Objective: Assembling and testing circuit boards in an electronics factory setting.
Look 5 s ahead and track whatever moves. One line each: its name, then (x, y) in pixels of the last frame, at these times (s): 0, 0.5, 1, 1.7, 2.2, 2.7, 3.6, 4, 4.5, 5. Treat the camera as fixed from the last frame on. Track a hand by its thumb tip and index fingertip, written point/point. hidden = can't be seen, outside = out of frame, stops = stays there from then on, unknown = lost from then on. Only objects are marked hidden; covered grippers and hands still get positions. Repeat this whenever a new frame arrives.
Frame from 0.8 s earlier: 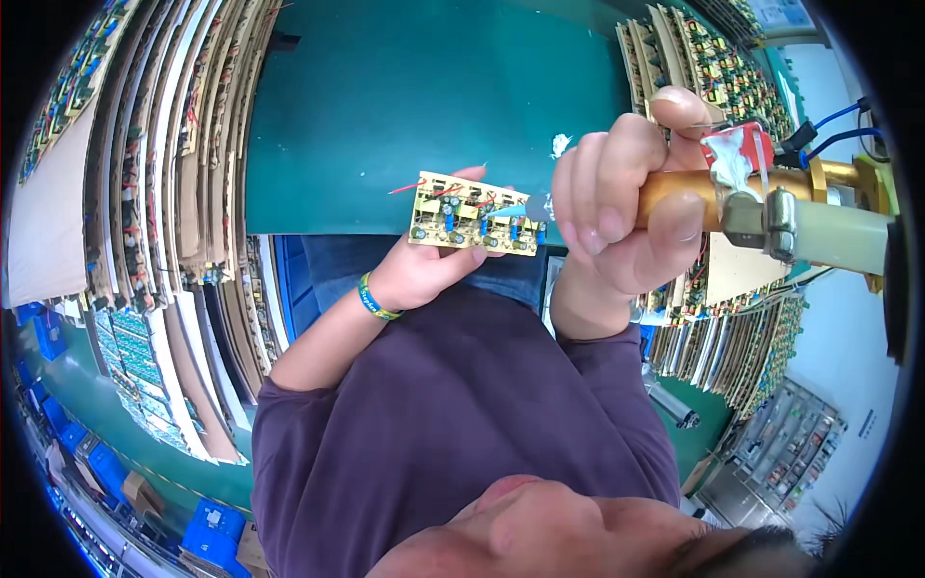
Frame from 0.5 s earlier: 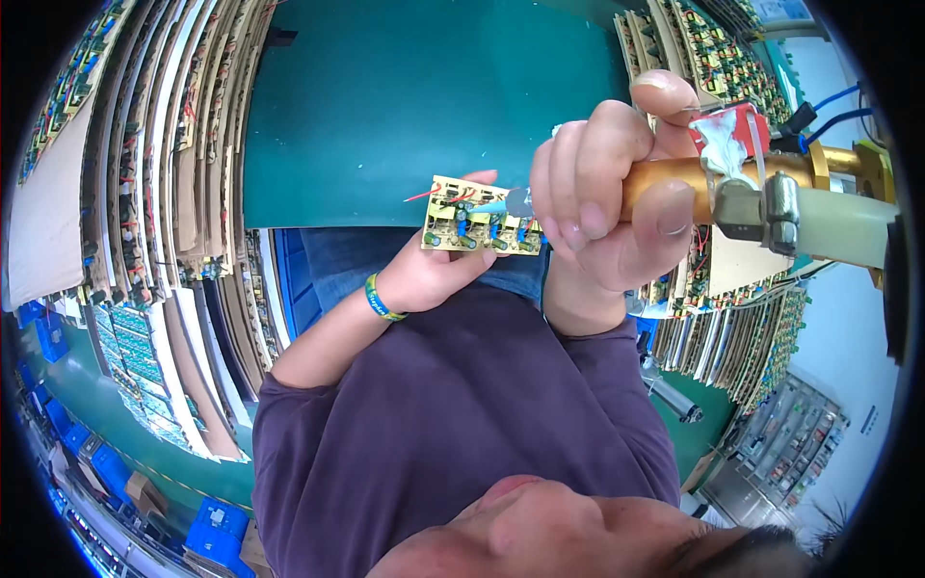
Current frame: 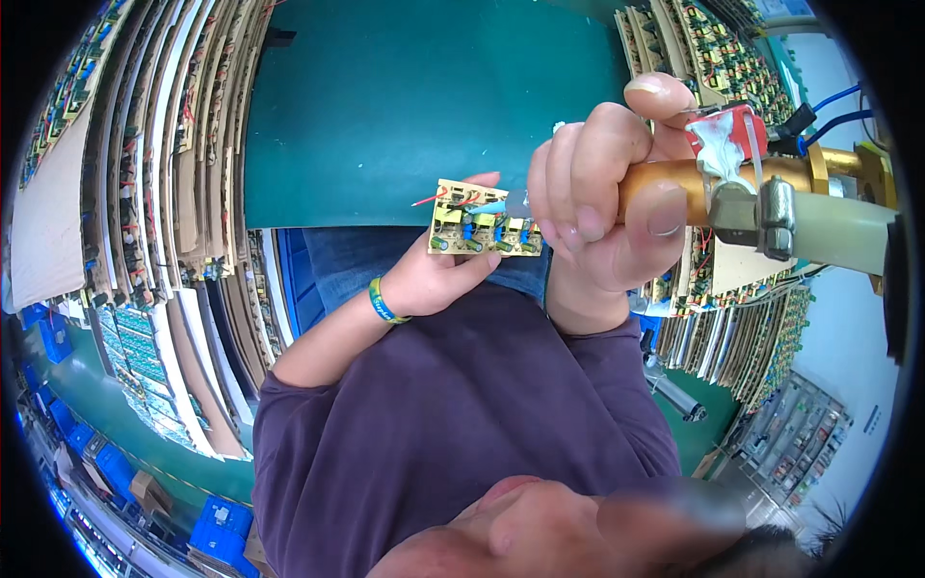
yellow circuit board panel with red wires: (486, 220) (492, 222) (473, 205) (455, 198) (456, 196) (457, 194) (476, 201) (476, 200) (488, 206) (492, 210)
gold glue dispenser gun with blue nozzle: (676, 192) (677, 189) (694, 181) (698, 195) (699, 188) (702, 181) (682, 188) (685, 186) (668, 190) (669, 191)
left hand: (495, 260)/(494, 180) (501, 259)/(496, 183) (484, 235)/(468, 163) (460, 229)/(439, 153) unknown
right hand: (683, 218)/(624, 50) (676, 205)/(617, 51) (712, 208)/(662, 49) (700, 216)/(669, 99) (704, 213)/(671, 102) (707, 198)/(673, 71) (688, 222)/(658, 107) (694, 214)/(660, 77) (679, 221)/(639, 86) (679, 228)/(645, 103)

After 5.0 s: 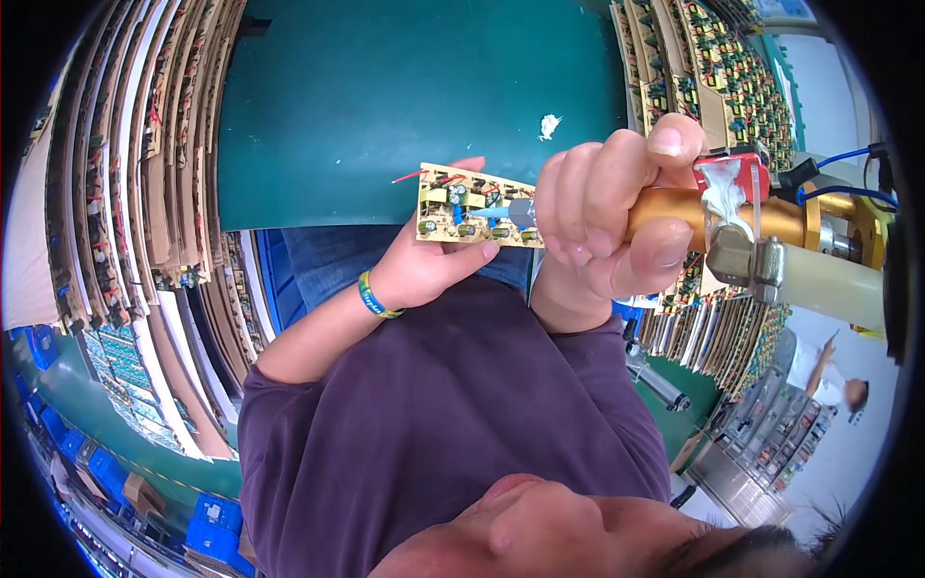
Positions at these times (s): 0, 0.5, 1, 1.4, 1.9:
yellow circuit board panel with red wires: (477, 208) (478, 206) (482, 209) (482, 210) (444, 184)
gold glue dispenser gun with blue nozzle: (679, 218) (678, 217) (667, 218) (671, 221) (714, 134)
left hand: (493, 246)/(480, 161) (495, 243)/(483, 163) (502, 249)/(489, 166) (501, 249)/(492, 170) (452, 217)/(436, 136)
right hand: (686, 258)/(662, 119) (693, 261)/(665, 84) (683, 263)/(652, 99) (685, 273)/(653, 99) (744, 131)/(711, 22)

